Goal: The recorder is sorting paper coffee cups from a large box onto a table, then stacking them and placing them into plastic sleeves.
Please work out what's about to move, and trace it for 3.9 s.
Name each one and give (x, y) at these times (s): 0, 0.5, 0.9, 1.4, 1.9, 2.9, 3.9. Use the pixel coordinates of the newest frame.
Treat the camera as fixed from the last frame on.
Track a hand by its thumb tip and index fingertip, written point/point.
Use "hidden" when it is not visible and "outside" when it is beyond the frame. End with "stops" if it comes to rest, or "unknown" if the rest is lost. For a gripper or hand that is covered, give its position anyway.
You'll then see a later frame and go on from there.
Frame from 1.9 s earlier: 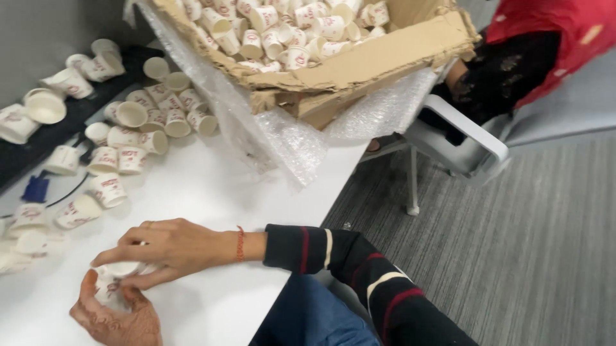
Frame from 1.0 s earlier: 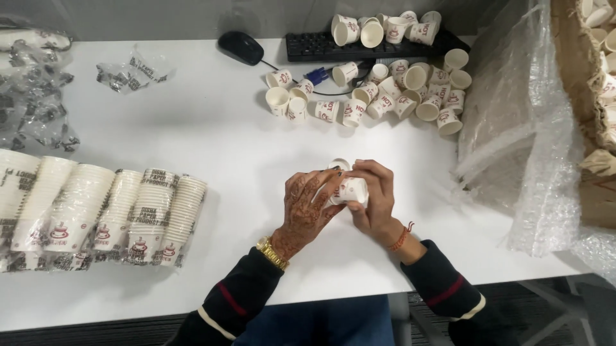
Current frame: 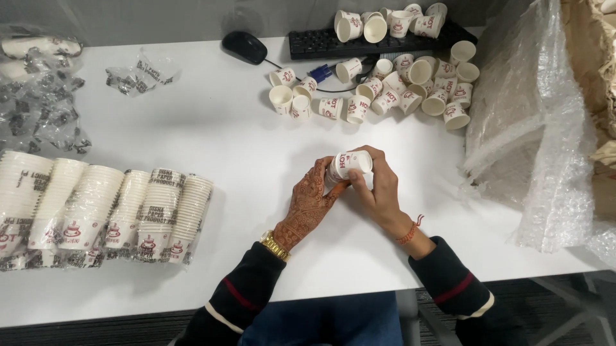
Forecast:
stack of paper cups: (334, 175) (337, 175) (342, 169) (340, 171) (330, 163) (331, 162) (337, 150)
white paper cup with red print: (330, 108) (330, 108) (330, 108) (331, 112) (350, 140) (335, 156) hidden
white paper cup with red print: (385, 101) (385, 101) (385, 101) (385, 101) (385, 101) (385, 101) (401, 107)
white paper cup with red print: (409, 100) (409, 100) (409, 100) (409, 100) (409, 100) hidden (422, 98)
left hand: (349, 183)/(334, 160) (344, 190)/(336, 161) (351, 186)/(333, 150) (349, 187)/(338, 158) (341, 178)/(324, 148) (341, 180)/(325, 151) (348, 170)/(331, 141)
right hand: (355, 168)/(360, 151) (336, 176)/(348, 153) (374, 142)/(357, 140) (325, 125)/(334, 102) (349, 143)/(353, 128) (382, 113)/(399, 100) (383, 118)/(390, 111)

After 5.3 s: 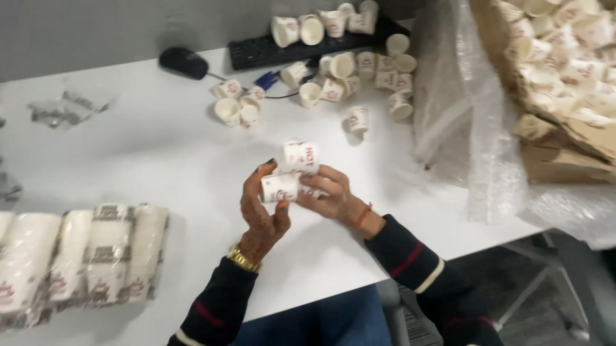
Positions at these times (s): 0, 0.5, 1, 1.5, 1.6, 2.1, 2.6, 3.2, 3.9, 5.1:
stack of paper cups: hidden (296, 171) (276, 178) (284, 171) (284, 176) (282, 173) (274, 180) (283, 177) (292, 182) (290, 176)
white paper cup with red print: (279, 187) (273, 158) (262, 166) (273, 167) hidden hidden hidden hidden hidden hidden
white paper cup with red print: (299, 157) (296, 130) (282, 145) (302, 136) (295, 148) (288, 144) (284, 152) (182, 151) (182, 151) (284, 166)
white paper cup with red print: (310, 189) (320, 145) (307, 156) (329, 143) (321, 153) (311, 162) (317, 167) (306, 156) (294, 166) hidden
left hand: (286, 200)/(260, 171) (288, 168)/(262, 138) (291, 170)/(270, 142) (300, 178)/(283, 153) (301, 179)/(284, 154) (301, 180)/(271, 145) (301, 181)/(270, 156) (307, 181)/(283, 157) (302, 189)/(285, 158) (273, 172)/(271, 143)
right hand: (294, 194)/(295, 195) (320, 144)/(320, 137) (306, 152)/(303, 147) (343, 130)/(330, 124) (337, 138)/(321, 133) (321, 155)/(306, 149) (323, 160)/(312, 150) (312, 148)/(300, 130) (287, 178)/(298, 162) (280, 186)/(286, 154)

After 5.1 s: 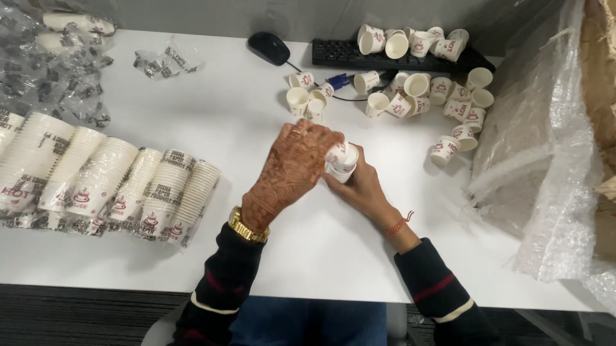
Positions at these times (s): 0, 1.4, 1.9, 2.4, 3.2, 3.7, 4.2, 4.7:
stack of paper cups: (342, 167) (340, 165) (334, 175) (334, 175) (334, 175) (334, 173) (332, 176) (339, 170)
clear printed plastic sleeve: (167, 60) (149, 60) (343, 84) (361, 93) (358, 154) (351, 158) (343, 164) (342, 161)
left hand: (325, 160)/(332, 132) (206, 56)/(181, 54) (338, 84)/(338, 46) (342, 134)/(344, 128) (322, 180)/(325, 170) (320, 182)/(320, 178) (319, 169)/(316, 148) (338, 195)/(329, 169)
right hand: (325, 176)/(340, 147) (325, 175)/(336, 144) (392, 147)/(357, 127) (370, 151)/(352, 135) (347, 188)/(348, 189) (343, 191)/(348, 183) (346, 188)/(363, 168) (343, 202)/(353, 168)

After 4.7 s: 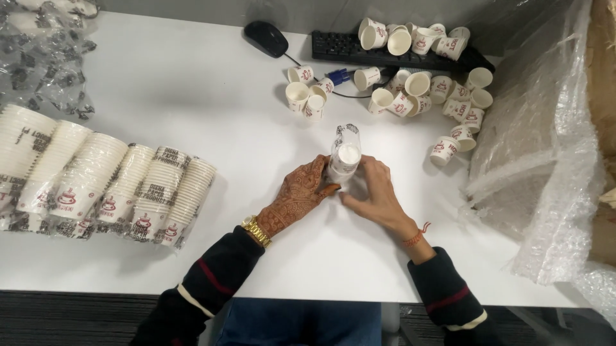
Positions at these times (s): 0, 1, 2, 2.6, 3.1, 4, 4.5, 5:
stack of paper cups: (344, 163) (359, 150) (316, 165) (334, 178) (338, 190) (112, 188) (134, 188) (134, 188)
white paper cup with red print: (444, 151) (444, 151) (444, 151) (444, 151) (444, 151) (444, 151) (444, 151) (421, 142)
clear printed plastic sleeve: (345, 154) (359, 148) (319, 164) (334, 178) (339, 189) (112, 187) (134, 188) (134, 188)
left hand: (338, 189)/(329, 162) (344, 214)/(346, 208) (331, 194)/(329, 167) (336, 193)/(347, 175) (341, 200)/(345, 175) (130, 182)/(95, 177) (267, 168)/(243, 153) (342, 155)/(333, 124)
right hand: (344, 195)/(354, 161) (362, 176)/(377, 163) (334, 196)/(341, 177) (347, 196)/(357, 184) (352, 190)/(352, 180) (351, 176)/(343, 167) (371, 158)/(377, 149) (407, 146)/(428, 131)

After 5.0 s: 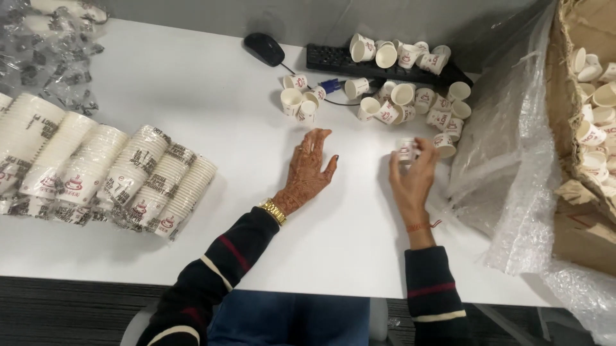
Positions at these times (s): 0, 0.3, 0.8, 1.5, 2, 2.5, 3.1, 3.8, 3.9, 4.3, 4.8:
white paper cup with red print: (407, 151) (361, 166) (334, 206) (327, 202) (324, 206) (324, 201) stops
white paper cup with red print: hidden hidden (314, 148) (352, 173) (327, 201) hidden hidden hidden hidden hidden hidden
white paper cup with red print: (307, 111) (307, 111) (307, 111) (307, 111) (307, 111) (313, 126) (322, 147) (329, 202) stops
white paper cup with red print: (292, 101) (292, 101) (292, 101) (292, 101) (292, 101) (289, 118) (255, 119) (255, 119) (255, 119) (241, 108) (334, 165)
left hand: (334, 161)/(327, 131) (343, 176)/(348, 163) (299, 144)/(309, 132) (342, 178)/(352, 159) (323, 146)/(325, 147) (318, 146)/(319, 122) (330, 155)/(322, 136) (341, 222)/(339, 196) (339, 217)/(338, 191) (275, 124)/(265, 99) (337, 180)/(340, 152)
right hand: (395, 155)/(415, 143) (368, 166)/(368, 157) (325, 207)/(334, 195) (353, 180)/(365, 159) (319, 209)/(328, 189) (319, 210)/(334, 173) (348, 190)/(353, 168) (363, 179)/(364, 168) (362, 178)/(364, 167) (364, 174)/(365, 165) (349, 178)/(354, 156)

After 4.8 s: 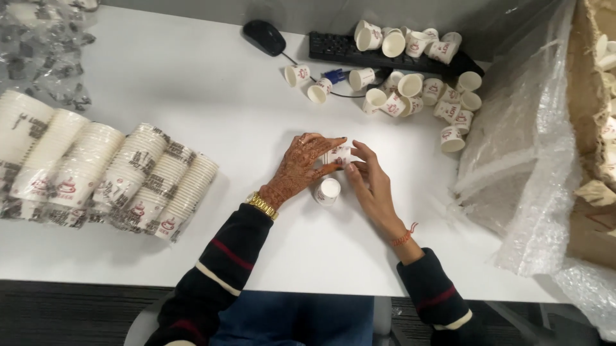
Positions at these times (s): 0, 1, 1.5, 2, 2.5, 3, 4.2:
white paper cup with red print: (336, 155) (320, 137) (332, 144) (333, 181) hidden hidden hidden
white paper cup with red print: hidden hidden (349, 162) (373, 150) (328, 178) (334, 177) hidden
white paper cup with red print: (451, 139) (451, 139) (451, 139) (451, 139) (451, 139) hidden (332, 173)
left hand: (338, 168)/(341, 140) (328, 152)/(321, 126) (334, 160)/(337, 132) (336, 203)/(333, 173) (331, 204)/(327, 160) (338, 206)/(330, 157) (334, 198)/(326, 155)
right hand: (350, 166)/(355, 143) (332, 192)/(346, 160) (351, 173)/(363, 150) (372, 159)/(375, 143) (322, 198)/(331, 168) (418, 150)/(444, 134) (391, 119)/(419, 101)

